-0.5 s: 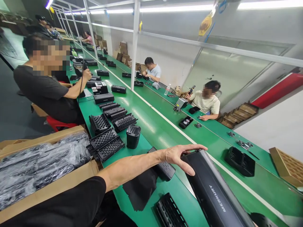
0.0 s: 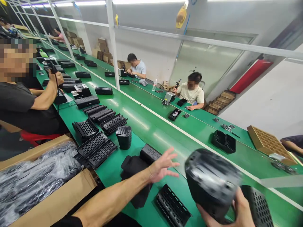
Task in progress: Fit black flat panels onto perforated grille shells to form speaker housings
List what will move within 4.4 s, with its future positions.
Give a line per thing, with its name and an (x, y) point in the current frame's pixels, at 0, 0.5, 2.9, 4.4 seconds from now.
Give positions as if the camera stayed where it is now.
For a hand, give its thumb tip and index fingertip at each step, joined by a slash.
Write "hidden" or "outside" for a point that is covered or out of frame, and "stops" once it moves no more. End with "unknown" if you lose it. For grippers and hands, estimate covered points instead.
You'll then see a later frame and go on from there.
black speaker housing: (212, 183) (196, 190) (219, 201) (204, 162)
mesh-lined perforated grille shell: hidden hidden (220, 198) (206, 160)
left hand: (178, 172)/(180, 152) (177, 194)/(179, 158) (173, 195)/(171, 175) (140, 197)/(136, 201)
right hand: (203, 202)/(222, 176) (200, 207)/(204, 181) outside (203, 172)/(210, 175)

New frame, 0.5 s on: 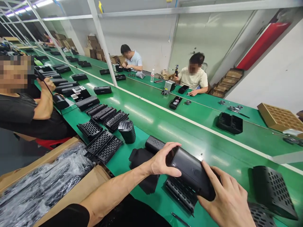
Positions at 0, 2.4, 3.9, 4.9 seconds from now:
black speaker housing: (192, 173) (219, 181) (209, 146) (220, 150)
mesh-lined perforated grille shell: hidden (220, 179) (210, 144) (224, 149)
left hand: (180, 179)/(181, 145) (178, 180)/(176, 162) (149, 184)/(145, 188) (166, 179)/(166, 177)
right hand: (205, 188)/(208, 164) (213, 220)/(214, 210) (209, 156)/(217, 158) (189, 198)/(191, 201)

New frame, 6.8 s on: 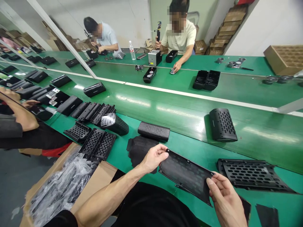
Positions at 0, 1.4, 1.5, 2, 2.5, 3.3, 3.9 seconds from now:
black perforated grille shell: (187, 175) (185, 170) (185, 169) (184, 169) (184, 168) (181, 170) (144, 156)
black flat mesh panel: (186, 175) (184, 172) (184, 172) (183, 171) (184, 171) (183, 171) (156, 157)
left hand: (171, 154)/(167, 152) (169, 156)/(168, 150) (168, 154)/(167, 149) (167, 153)/(166, 149) (167, 156)/(167, 148) (162, 155)/(164, 147) (144, 162)/(154, 151)
right hand: (208, 178)/(211, 175) (206, 175)/(211, 173) (204, 173)/(209, 172) (203, 172)/(207, 171) (204, 173)/(208, 170) (204, 172)/(207, 170) (178, 160)/(177, 159)

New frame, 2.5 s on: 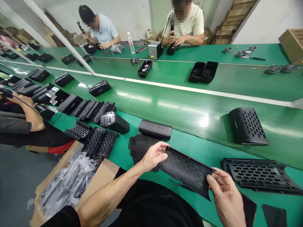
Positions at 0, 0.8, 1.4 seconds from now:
black perforated grille shell: (187, 172) (186, 171) (157, 157)
black flat mesh panel: (187, 172) (186, 171) (158, 157)
left hand: (169, 156)/(169, 147) (164, 155)/(166, 146) (145, 164)/(156, 151)
right hand: (208, 174)/(212, 170) (209, 174)/(211, 170) (180, 160)/(180, 159)

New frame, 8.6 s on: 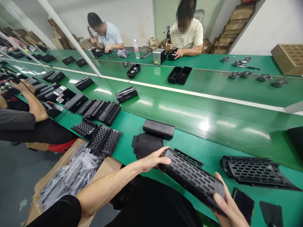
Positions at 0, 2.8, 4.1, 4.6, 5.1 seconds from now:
black speaker housing: (193, 179) hidden (227, 120) stops
black perforated grille shell: (193, 177) hidden hidden (237, 118) (237, 118)
black flat mesh panel: hidden hidden (157, 165) (185, 170) (185, 168)
left hand: (171, 161)/(170, 148) (148, 166)/(149, 168) (152, 170)/(158, 157) (174, 161)/(172, 161) (176, 153)/(176, 151)

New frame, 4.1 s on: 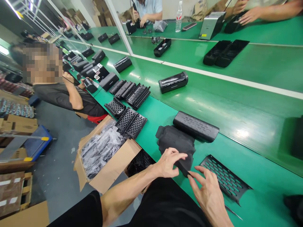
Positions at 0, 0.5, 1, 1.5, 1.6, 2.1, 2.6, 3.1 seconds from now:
black perforated grille shell: (225, 178) (225, 178) (222, 178) (241, 190) (244, 193) (254, 208) (261, 212) (264, 209)
black flat mesh panel: (182, 165) (217, 182) (215, 178) (229, 188) (231, 190) (238, 200) (242, 204) (245, 202)
left hand: (176, 168)/(186, 157) (206, 168)/(202, 167) (207, 159)/(208, 156) (215, 161)/(208, 155) (216, 161)/(209, 155) (220, 168)/(213, 158) (218, 174)/(218, 159) (216, 175)/(218, 157)
right hand: (190, 175)/(189, 174) (232, 186)/(234, 196) (238, 185)/(240, 189) (263, 196)/(259, 196) (267, 199)/(263, 198) (280, 217)/(276, 209) (282, 222)/(281, 213) (290, 224)/(286, 211)

